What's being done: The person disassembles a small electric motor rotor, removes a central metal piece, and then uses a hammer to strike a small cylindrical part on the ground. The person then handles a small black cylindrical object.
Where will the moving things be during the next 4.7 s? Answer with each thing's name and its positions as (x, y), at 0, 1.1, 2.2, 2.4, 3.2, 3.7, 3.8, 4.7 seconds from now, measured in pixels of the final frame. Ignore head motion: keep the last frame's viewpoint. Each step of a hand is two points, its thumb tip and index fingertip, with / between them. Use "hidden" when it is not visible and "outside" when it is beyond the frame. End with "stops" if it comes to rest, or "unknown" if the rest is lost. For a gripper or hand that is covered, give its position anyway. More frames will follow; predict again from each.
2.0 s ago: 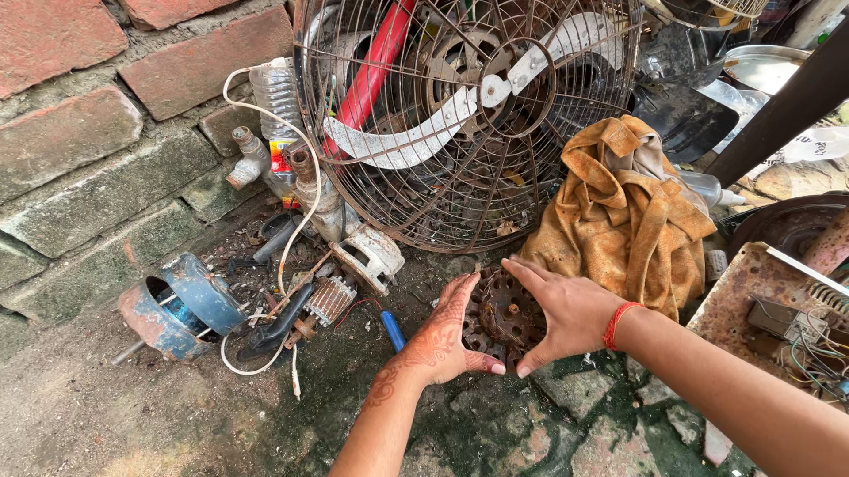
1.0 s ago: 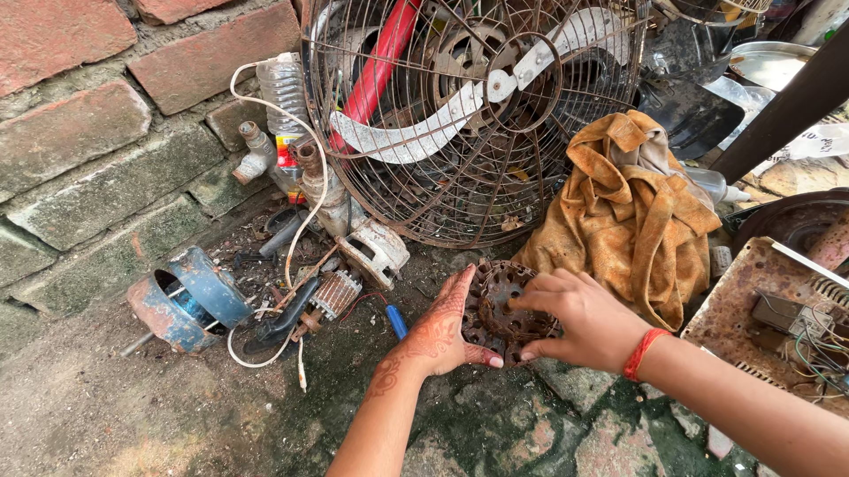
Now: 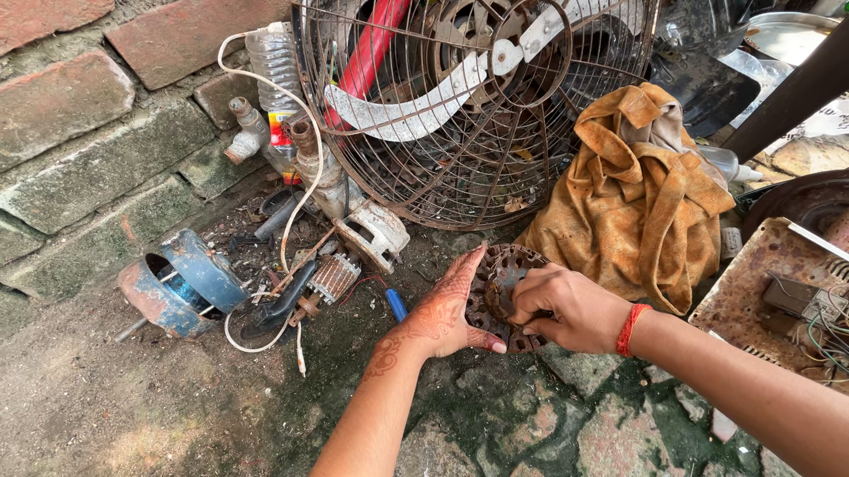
left hand: (504, 357)/(478, 241) (517, 356)/(481, 239) (514, 364)/(484, 246) (513, 364)/(487, 247) (499, 357)/(481, 238) (518, 340)/(494, 243) (515, 342)/(494, 245) (523, 353)/(504, 253)
right hand: (530, 336)/(525, 324) (534, 366)/(514, 237) (532, 339)/(512, 250) (534, 340)/(516, 252) (540, 341)/(522, 254) (531, 334)/(534, 243) (529, 339)/(525, 230) (538, 350)/(500, 253)

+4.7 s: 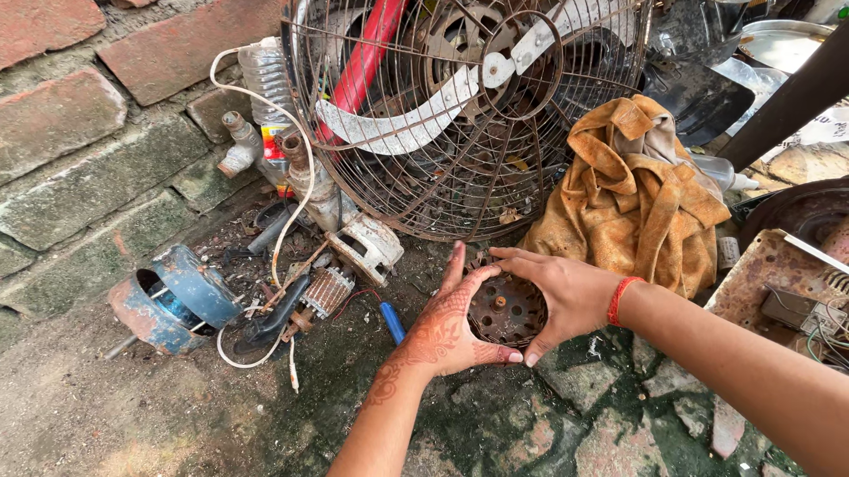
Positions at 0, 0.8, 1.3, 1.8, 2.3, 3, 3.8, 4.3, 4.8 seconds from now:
rusty slotted motor rotor with shaft: (505, 309) (501, 316) (501, 317) (504, 315) (508, 315) (519, 303) (520, 308) (524, 309) (527, 312)
left hand: (517, 368)/(498, 265) (515, 371)/(478, 261) (518, 370)/(479, 270) (513, 374)/(475, 253) (511, 398)/(474, 269) (527, 366)/(492, 255) (529, 361)/(502, 262) (530, 371)/(507, 257) (536, 364)/(500, 266)
right hand: (532, 364)/(493, 265) (518, 365)/(495, 278) (517, 364)/(492, 280) (524, 374)/(494, 268) (528, 371)/(519, 271) (538, 360)/(520, 254) (537, 343)/(524, 269) (547, 348)/(522, 269) (547, 361)/(527, 271)

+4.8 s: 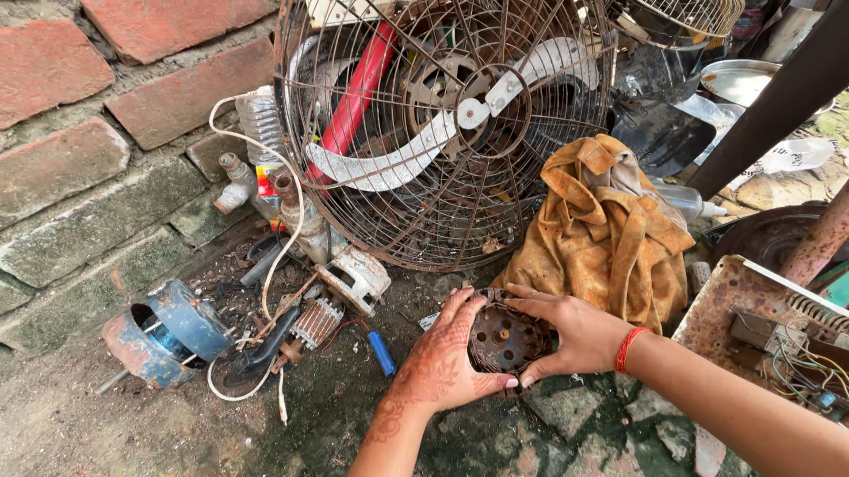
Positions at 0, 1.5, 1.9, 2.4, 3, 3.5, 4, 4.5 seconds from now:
rusty slotted motor rotor with shaft: (507, 339) (487, 340) (487, 340) (495, 342) (494, 339) (497, 341) (492, 337) (493, 333)
left hand: (516, 391)/(480, 294) (496, 386)/(461, 303) (495, 380)/(458, 299) (504, 386)/(471, 298) (498, 384)/(463, 294) (503, 387)/(459, 286) (497, 384)/(463, 293) (501, 378)/(458, 291)
right hand: (526, 387)/(506, 299) (487, 304)/(499, 285) (482, 314)/(486, 288) (488, 306)/(487, 292) (496, 327)/(500, 296) (477, 306)/(492, 297) (500, 295)/(504, 292) (506, 306)/(508, 302)

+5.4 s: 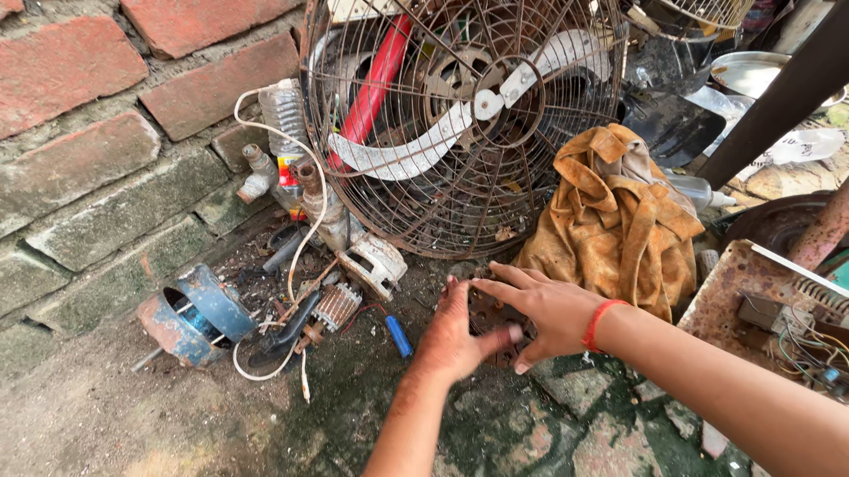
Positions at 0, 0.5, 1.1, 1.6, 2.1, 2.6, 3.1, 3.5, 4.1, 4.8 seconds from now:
rusty slotted motor rotor with shaft: (496, 315) (510, 322) (510, 313) (505, 315) (499, 290) (458, 316) (454, 366) (453, 374) (456, 380) (462, 380)
left hand: (520, 336)/(460, 271) (490, 294)/(455, 265) (438, 292)/(405, 286) (403, 366)/(392, 343) (459, 309)/(438, 304) (452, 314)/(430, 313) (433, 352)/(430, 358) (442, 343)/(442, 342) (452, 350)/(450, 346) (454, 352)/(449, 346)
right hand: (527, 371)/(474, 277) (517, 344)/(485, 278) (526, 348)/(488, 270) (531, 351)/(489, 284) (538, 293)/(511, 236) (551, 287)/(538, 282) (491, 354)/(473, 330) (484, 410)/(447, 333) (479, 406)/(512, 370) (466, 368)/(486, 352)

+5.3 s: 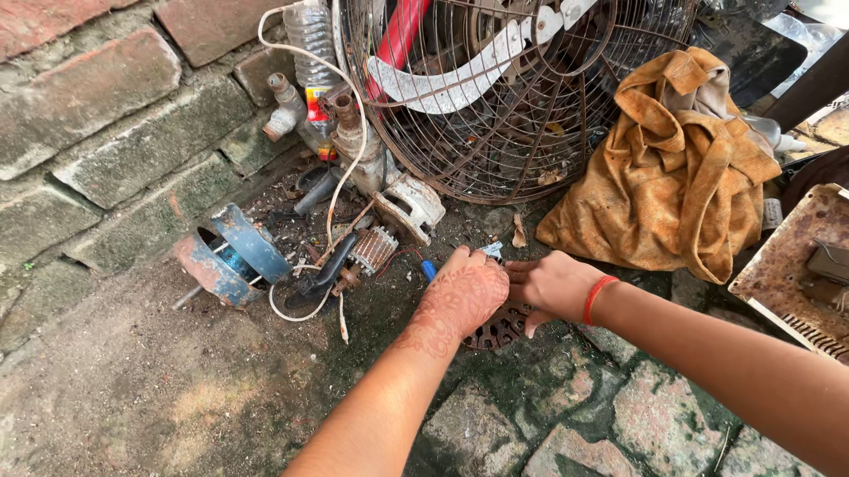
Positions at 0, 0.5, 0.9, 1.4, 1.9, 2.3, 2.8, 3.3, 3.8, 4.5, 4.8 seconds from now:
rusty slotted motor rotor with shaft: (499, 318) (497, 319) (497, 317) (500, 301) (510, 325) (500, 327) (505, 327) (508, 330) (503, 327) (514, 325) (512, 325)
left hand: (486, 291)/(481, 287) (491, 297)/(484, 290) (485, 292)/(479, 293) (488, 261)/(483, 262) (514, 290)/(510, 284) (525, 281)/(510, 276) (526, 282)/(512, 278) (527, 282)/(510, 280) (523, 282)/(506, 283) stops
right hand: (525, 338)/(498, 291) (513, 310)/(539, 291) (510, 306)/(527, 289) (538, 317)/(513, 279) (494, 362)/(506, 269) (498, 360)/(533, 306) (502, 345)/(561, 326) (504, 331)/(521, 299) (520, 359)/(521, 290) (541, 353)/(520, 287) (527, 327)/(553, 300)

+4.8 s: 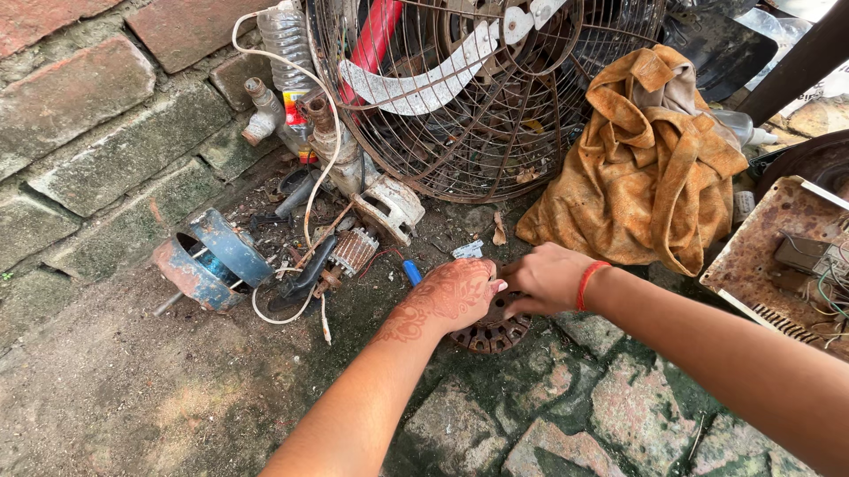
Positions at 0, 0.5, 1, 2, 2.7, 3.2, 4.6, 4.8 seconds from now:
left hand: (502, 283)/(485, 283) (505, 280)/(487, 281) (506, 278)/(489, 277) (517, 293)/(505, 278) (526, 279)/(507, 274) stops
right hand: (507, 321)/(534, 294) (530, 346)/(530, 296) (517, 326)/(532, 295) (492, 371)/(492, 272) (498, 356)/(493, 280) (497, 332)/(493, 283) (515, 352)/(504, 302) (506, 336)/(510, 300)

